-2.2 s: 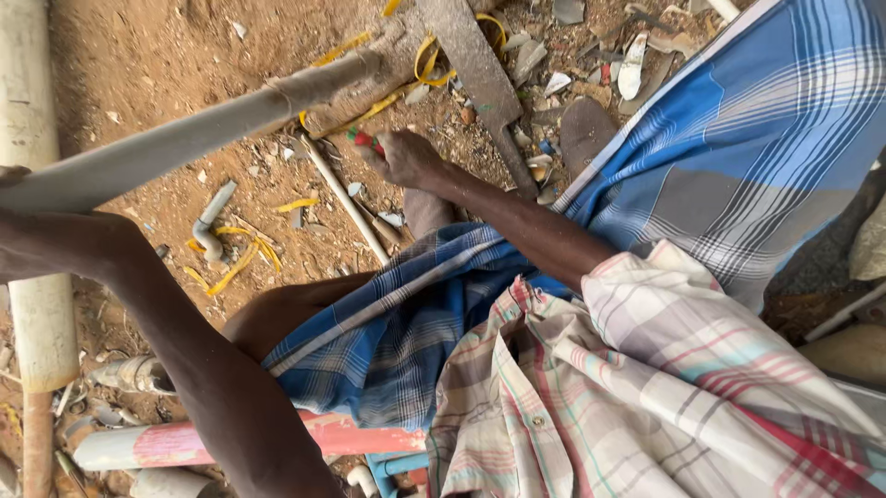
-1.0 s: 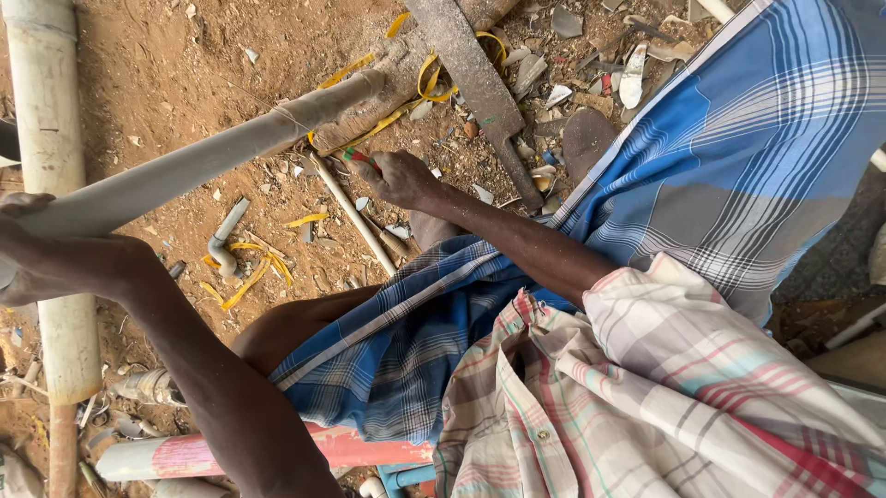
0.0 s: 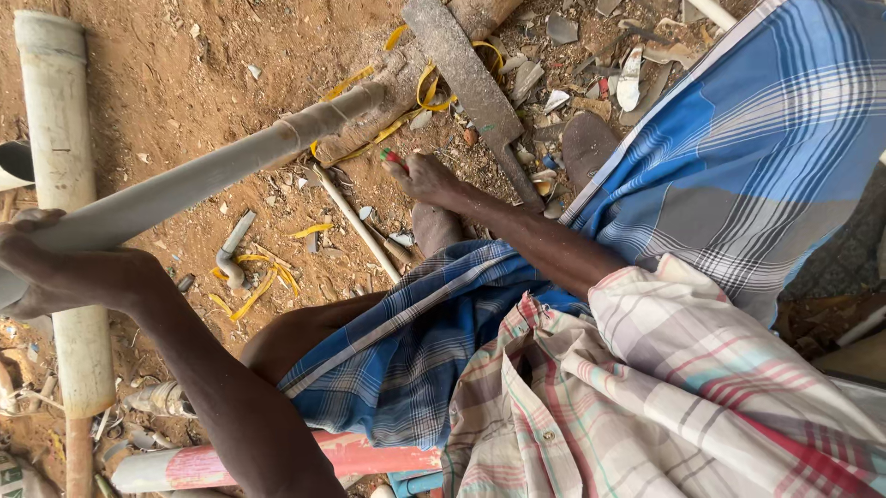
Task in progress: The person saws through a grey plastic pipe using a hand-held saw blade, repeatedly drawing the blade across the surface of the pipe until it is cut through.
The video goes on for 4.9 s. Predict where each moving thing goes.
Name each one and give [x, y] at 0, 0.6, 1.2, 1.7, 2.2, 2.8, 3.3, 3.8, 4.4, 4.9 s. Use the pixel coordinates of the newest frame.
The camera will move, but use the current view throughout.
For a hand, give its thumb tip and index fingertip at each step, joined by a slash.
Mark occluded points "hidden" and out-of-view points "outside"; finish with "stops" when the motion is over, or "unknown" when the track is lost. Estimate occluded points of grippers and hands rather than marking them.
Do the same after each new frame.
long grey plastic pipe: [187, 185] [187, 185] [186, 186] [187, 183] [195, 172] [193, 182] [187, 177] [183, 175] [202, 194] [205, 180]
saw blade with red and green handle: [379, 151] [368, 146] [403, 145] [334, 162] [372, 145] [408, 144] [391, 139] [362, 147] [369, 162] [342, 153]
left hand: [8, 236]/[4, 250] [9, 236]/[33, 233] [7, 235]/[19, 245] [17, 226]/[12, 265] [13, 223]/[11, 242] [16, 231]/[20, 249] [5, 229]/outside [6, 230]/outside outside/[4, 280] outside/[16, 277]
right hand: [391, 166]/[410, 181] [384, 162]/[405, 176] [411, 155]/[432, 175] [357, 184]/[374, 192] [383, 163]/[398, 177] [413, 150]/[430, 170] [406, 154]/[421, 174] [373, 165]/[397, 180] [377, 177]/[400, 183] [359, 175]/[381, 184]

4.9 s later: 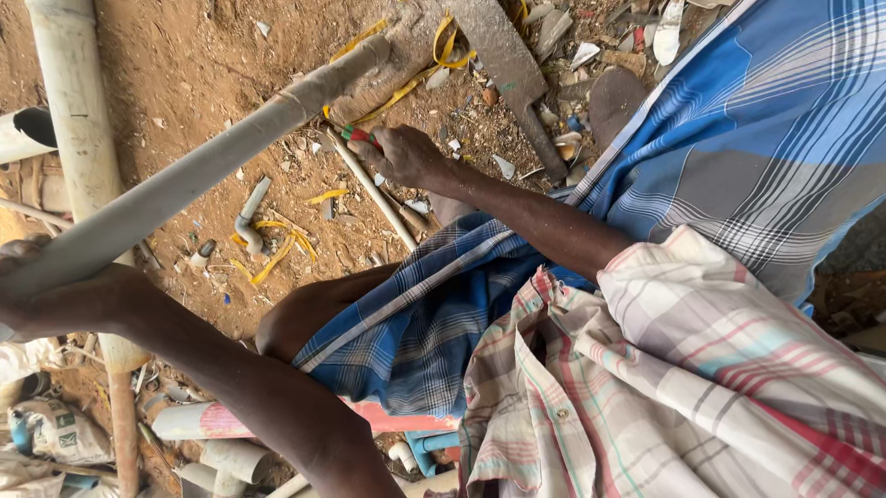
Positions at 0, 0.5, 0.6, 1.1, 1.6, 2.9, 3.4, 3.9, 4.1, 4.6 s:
saw blade with red and green handle: [341, 130] [394, 107] [374, 113] [352, 120] [374, 112] [357, 131] [371, 117] [406, 107] [379, 122] [366, 121]
left hand: outside/[25, 277] outside/[27, 259] outside/[28, 263] [1, 284]/[27, 248] [31, 262]/[17, 274] outside/[12, 280] outside/[13, 278] outside/[17, 287] outside/[6, 288] outside/[4, 289]
right hand: [360, 153]/[384, 161] [401, 125]/[428, 140] [387, 131]/[413, 148] [377, 137]/[402, 152] [388, 124]/[412, 142] [372, 149]/[397, 155] [386, 138]/[407, 148] [413, 118]/[435, 140] [393, 131]/[417, 147] [389, 130]/[414, 142]

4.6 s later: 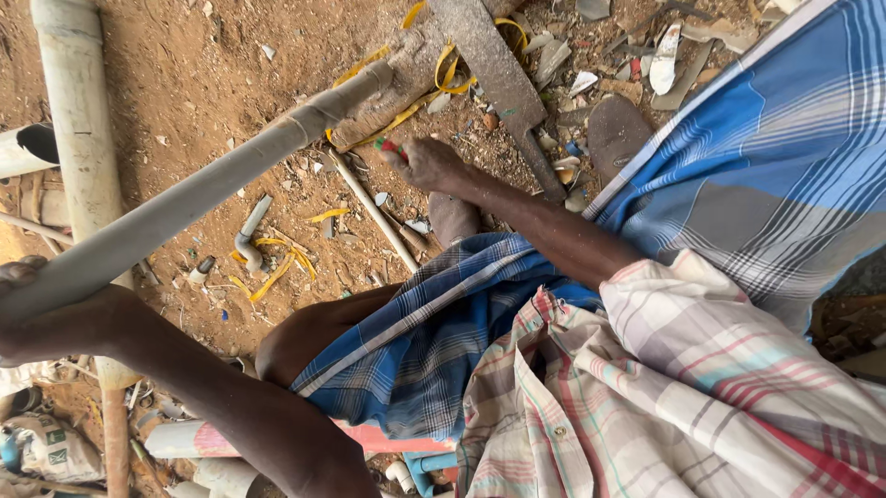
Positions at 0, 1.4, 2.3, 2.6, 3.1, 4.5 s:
saw blade with red and green handle: [372, 138] [405, 124] [408, 127] [406, 126] [421, 127] [373, 132]
left hand: outside/[18, 295] outside/[24, 287] outside/[8, 279] outside/[5, 284] outside/[13, 277] outside/[42, 272]
right hand: [394, 147]/[419, 159] [417, 144]/[439, 159] [418, 136]/[438, 158] [415, 137]/[438, 154] [431, 141]/[452, 160] [390, 149]/[420, 164]

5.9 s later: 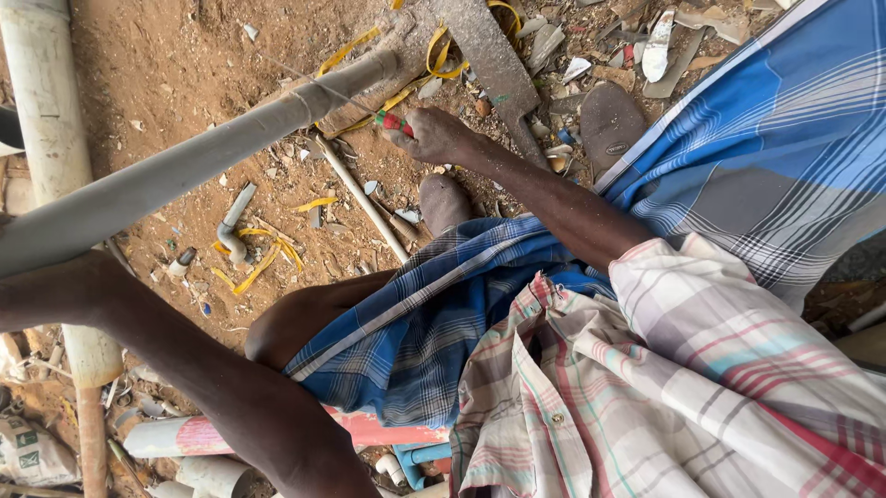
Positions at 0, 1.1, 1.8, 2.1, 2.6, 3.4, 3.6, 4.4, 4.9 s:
long grey plastic pipe: [198, 159] [198, 157] [198, 156] [198, 146] [197, 142] [183, 135] [188, 140] [195, 150] [182, 148]
saw blade with red and green handle: [374, 113] [356, 114] [375, 110] [363, 111] [363, 109] [388, 102] [362, 109] [381, 120] [383, 115]
left hand: outside/[7, 248] outside/[14, 246] outside/[10, 243] outside/[4, 245] [19, 208]/outside outside/[18, 212] [0, 215]/outside outside/[13, 227] outside
right hand: [390, 138]/[421, 144] [375, 133]/[399, 151] [396, 120]/[415, 142] [385, 128]/[404, 150] [387, 129]/[407, 149] [398, 117]/[420, 139] [381, 129]/[403, 146] [400, 138]/[419, 153] [399, 133]/[421, 154]

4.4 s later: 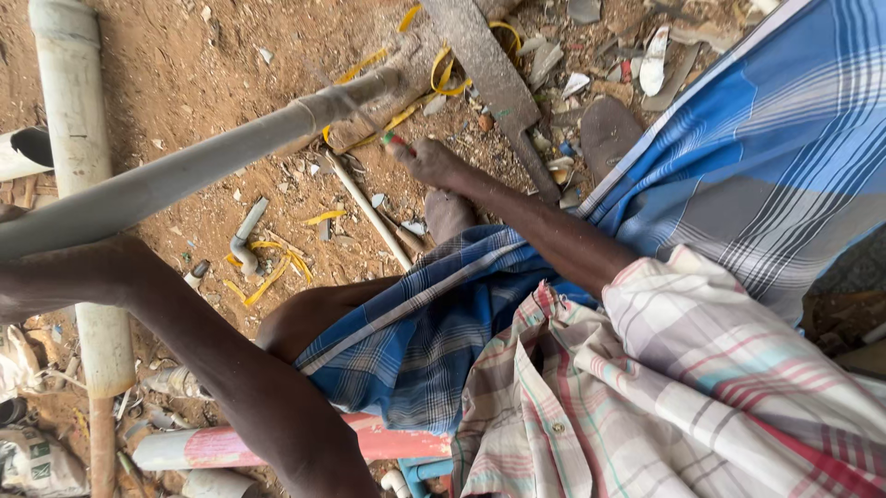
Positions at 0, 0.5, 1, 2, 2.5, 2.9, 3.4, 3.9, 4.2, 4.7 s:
saw blade with red and green handle: [381, 133] [383, 128] [369, 125] [358, 125] [358, 119] [362, 126] [356, 128] [357, 133] [384, 123] [382, 137]
left hand: outside/[24, 236] outside/[11, 231] outside/[22, 220] outside/[24, 213] outside/[22, 221] outside/[22, 230] outside/[26, 222] [26, 242]/[26, 217] outside/[18, 226] outside/[10, 234]
right hand: [399, 150]/[418, 165] [398, 145]/[420, 165] [386, 140]/[409, 163] [378, 147]/[405, 166] [379, 143]/[403, 158] [386, 144]/[409, 161] [383, 147]/[405, 163] [382, 147]/[407, 166] [397, 142]/[421, 162] [389, 147]/[416, 166]

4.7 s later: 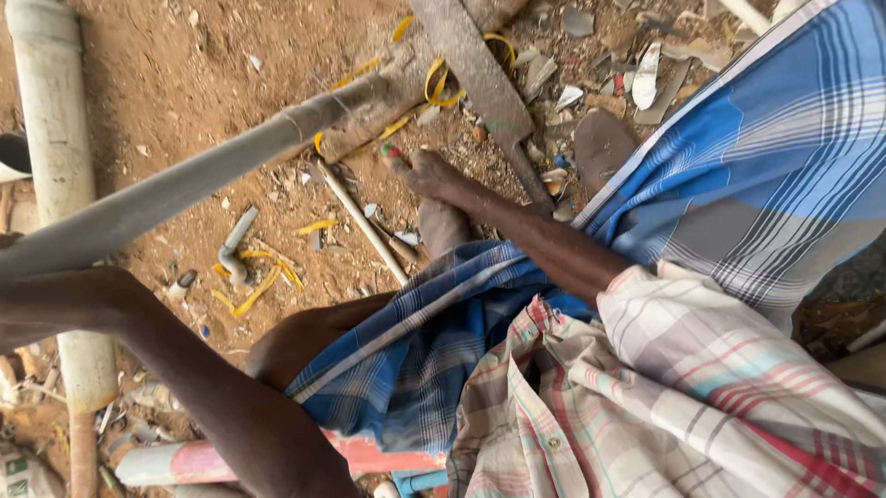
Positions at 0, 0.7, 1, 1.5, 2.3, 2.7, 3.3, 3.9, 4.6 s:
long grey plastic pipe: [187, 183] [186, 174] [184, 172] [193, 167] [203, 174] [201, 178] [194, 179] [187, 179] [184, 187]
saw blade with red and green handle: [381, 144] [346, 144] [347, 142] [353, 140] [421, 134] [414, 134] [411, 144] [392, 146] [366, 149]
left hand: outside/[3, 246] outside/[13, 247] outside outside outside/[3, 281] outside/[9, 282] unknown
right hand: [387, 154]/[414, 173] [361, 165]/[389, 175] [368, 169]/[392, 179] [367, 157]/[391, 178] [418, 139]/[433, 158] [423, 144]/[438, 169] [412, 151]/[424, 163] [396, 159]/[415, 182] [373, 160]/[397, 173]

